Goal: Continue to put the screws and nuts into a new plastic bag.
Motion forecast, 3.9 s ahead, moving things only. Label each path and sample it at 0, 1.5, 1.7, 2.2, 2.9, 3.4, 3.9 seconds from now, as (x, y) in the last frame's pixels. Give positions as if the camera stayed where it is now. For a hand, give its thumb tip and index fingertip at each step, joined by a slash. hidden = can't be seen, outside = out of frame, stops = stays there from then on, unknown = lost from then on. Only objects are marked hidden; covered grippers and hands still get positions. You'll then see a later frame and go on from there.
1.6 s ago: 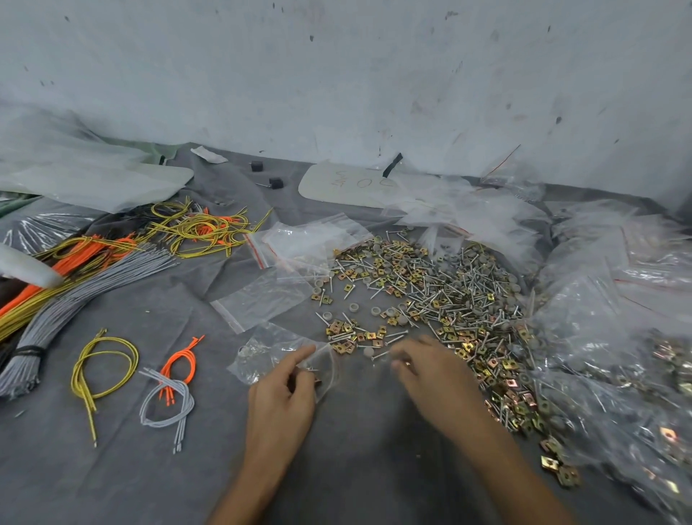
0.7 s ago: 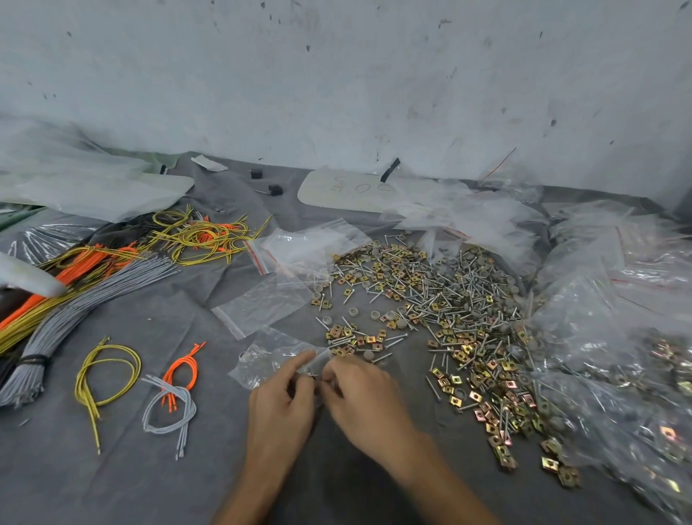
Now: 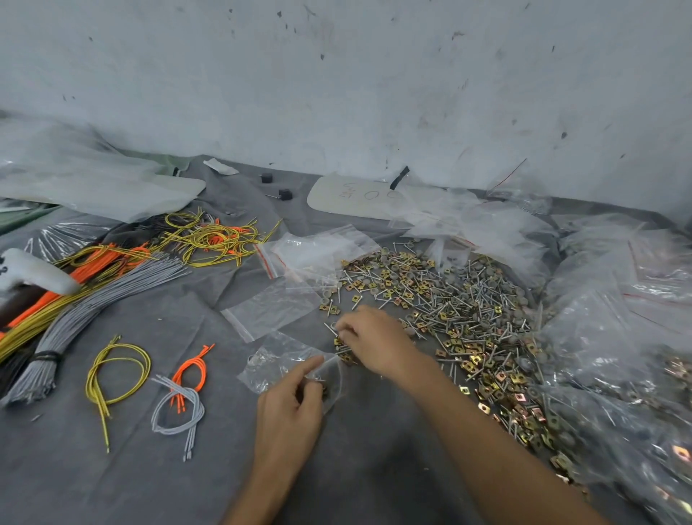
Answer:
right hand: (341, 329)/(338, 333) (321, 385)/(333, 387) (341, 354)/(354, 361) (335, 341)/(333, 341) (357, 343)/(357, 337) (325, 399)/(333, 389) (318, 380)/(315, 371)

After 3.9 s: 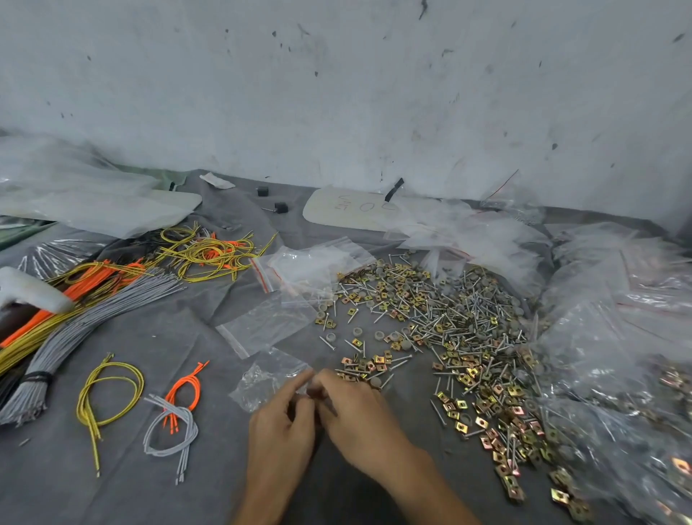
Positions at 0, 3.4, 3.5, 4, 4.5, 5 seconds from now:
clear zip bag with hardware: (272, 381) hidden hidden (290, 382) stops

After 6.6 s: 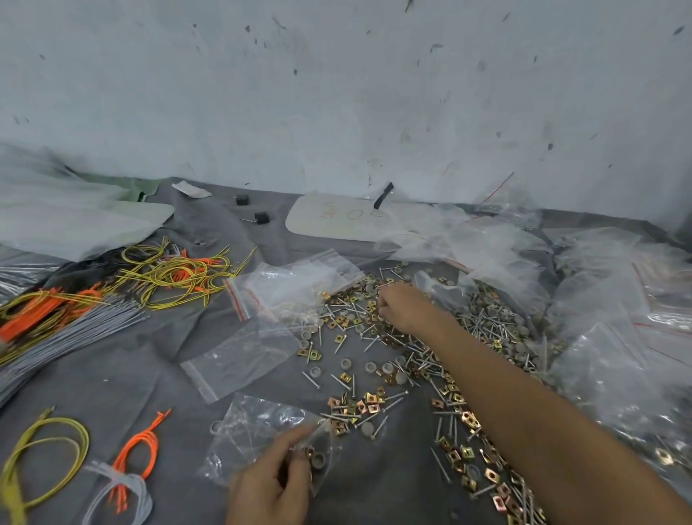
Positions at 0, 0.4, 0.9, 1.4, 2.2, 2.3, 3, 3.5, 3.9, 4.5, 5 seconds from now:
right hand: (385, 306)/(385, 309) (378, 368)/(375, 365) (315, 452)/(307, 427) (373, 283)/(371, 289) (387, 298)/(380, 300) (380, 348)/(373, 346) (304, 446)/(313, 429) (307, 466)/(288, 448) (353, 339)/(342, 337) (366, 291)/(364, 295) (336, 465)/(343, 455)

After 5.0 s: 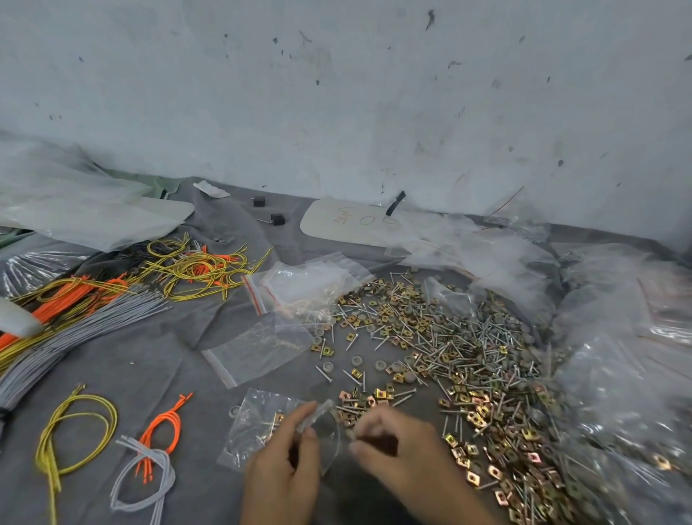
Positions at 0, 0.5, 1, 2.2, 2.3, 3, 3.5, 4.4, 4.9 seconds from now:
left hand: (312, 432)/(323, 403) (310, 437)/(325, 409) (308, 437)/(316, 405) (309, 435)/(323, 405) (309, 434)/(322, 404) (309, 435)/(327, 404) (308, 433)/(324, 405) (306, 433)/(323, 405) (318, 445)/(331, 416)
right hand: (349, 451)/(355, 442) (314, 433)/(327, 418) (389, 308)/(384, 307) (385, 284)/(378, 285) (391, 284)/(385, 283) (317, 431)/(320, 415) (397, 317)/(392, 319) (418, 301)/(418, 299) (323, 431)/(335, 425)

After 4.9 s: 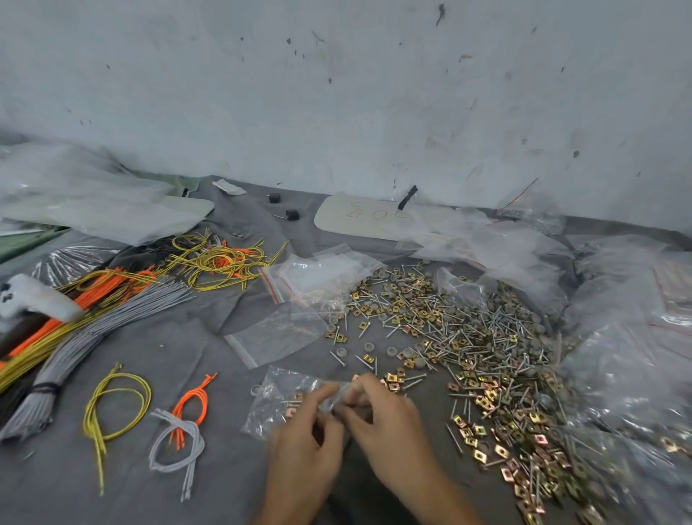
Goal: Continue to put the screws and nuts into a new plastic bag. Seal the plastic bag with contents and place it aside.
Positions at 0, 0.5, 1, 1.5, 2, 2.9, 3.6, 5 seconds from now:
clear zip bag with hardware: (292, 404) (321, 413) (369, 437) (429, 501) outside outside outside outside
left hand: (332, 421)/(345, 394) (357, 463)/(343, 420) (345, 409)/(346, 385) (424, 447)/(430, 433) (466, 501)/(449, 468) outside/(396, 472) (471, 524)/(464, 509) outside
right hand: (337, 408)/(347, 402) (359, 392)/(343, 372) (414, 368)/(390, 354) (437, 435)/(435, 431) (459, 473)/(459, 469) (528, 482)/(513, 480) (511, 510)/(507, 516) outside

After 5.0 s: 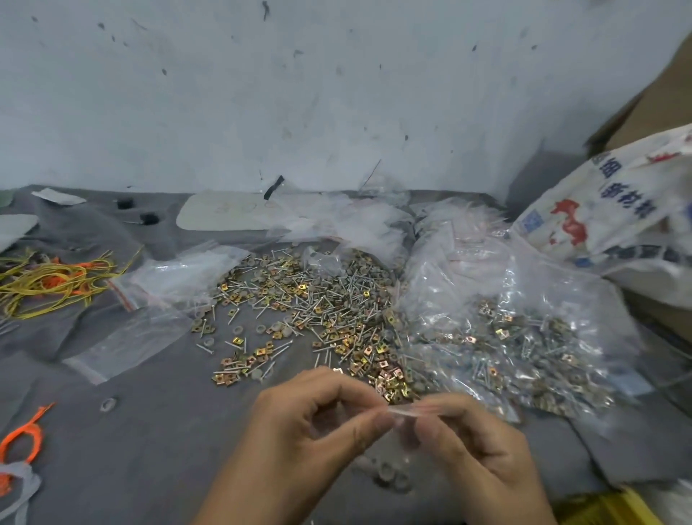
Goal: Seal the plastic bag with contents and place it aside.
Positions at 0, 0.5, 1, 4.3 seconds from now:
clear zip bag with hardware: (389, 455) (388, 448) (355, 419) hidden
empty clear zip bag: (130, 343) (130, 343) (130, 343) (229, 384)
left hand: (399, 428)/(390, 410) (341, 425)/(337, 408) (312, 382)/(305, 384) (244, 392)/(208, 430)
right hand: (408, 441)/(406, 429) (421, 413)/(409, 403) (384, 378)/(378, 366) (201, 431)/(215, 406)

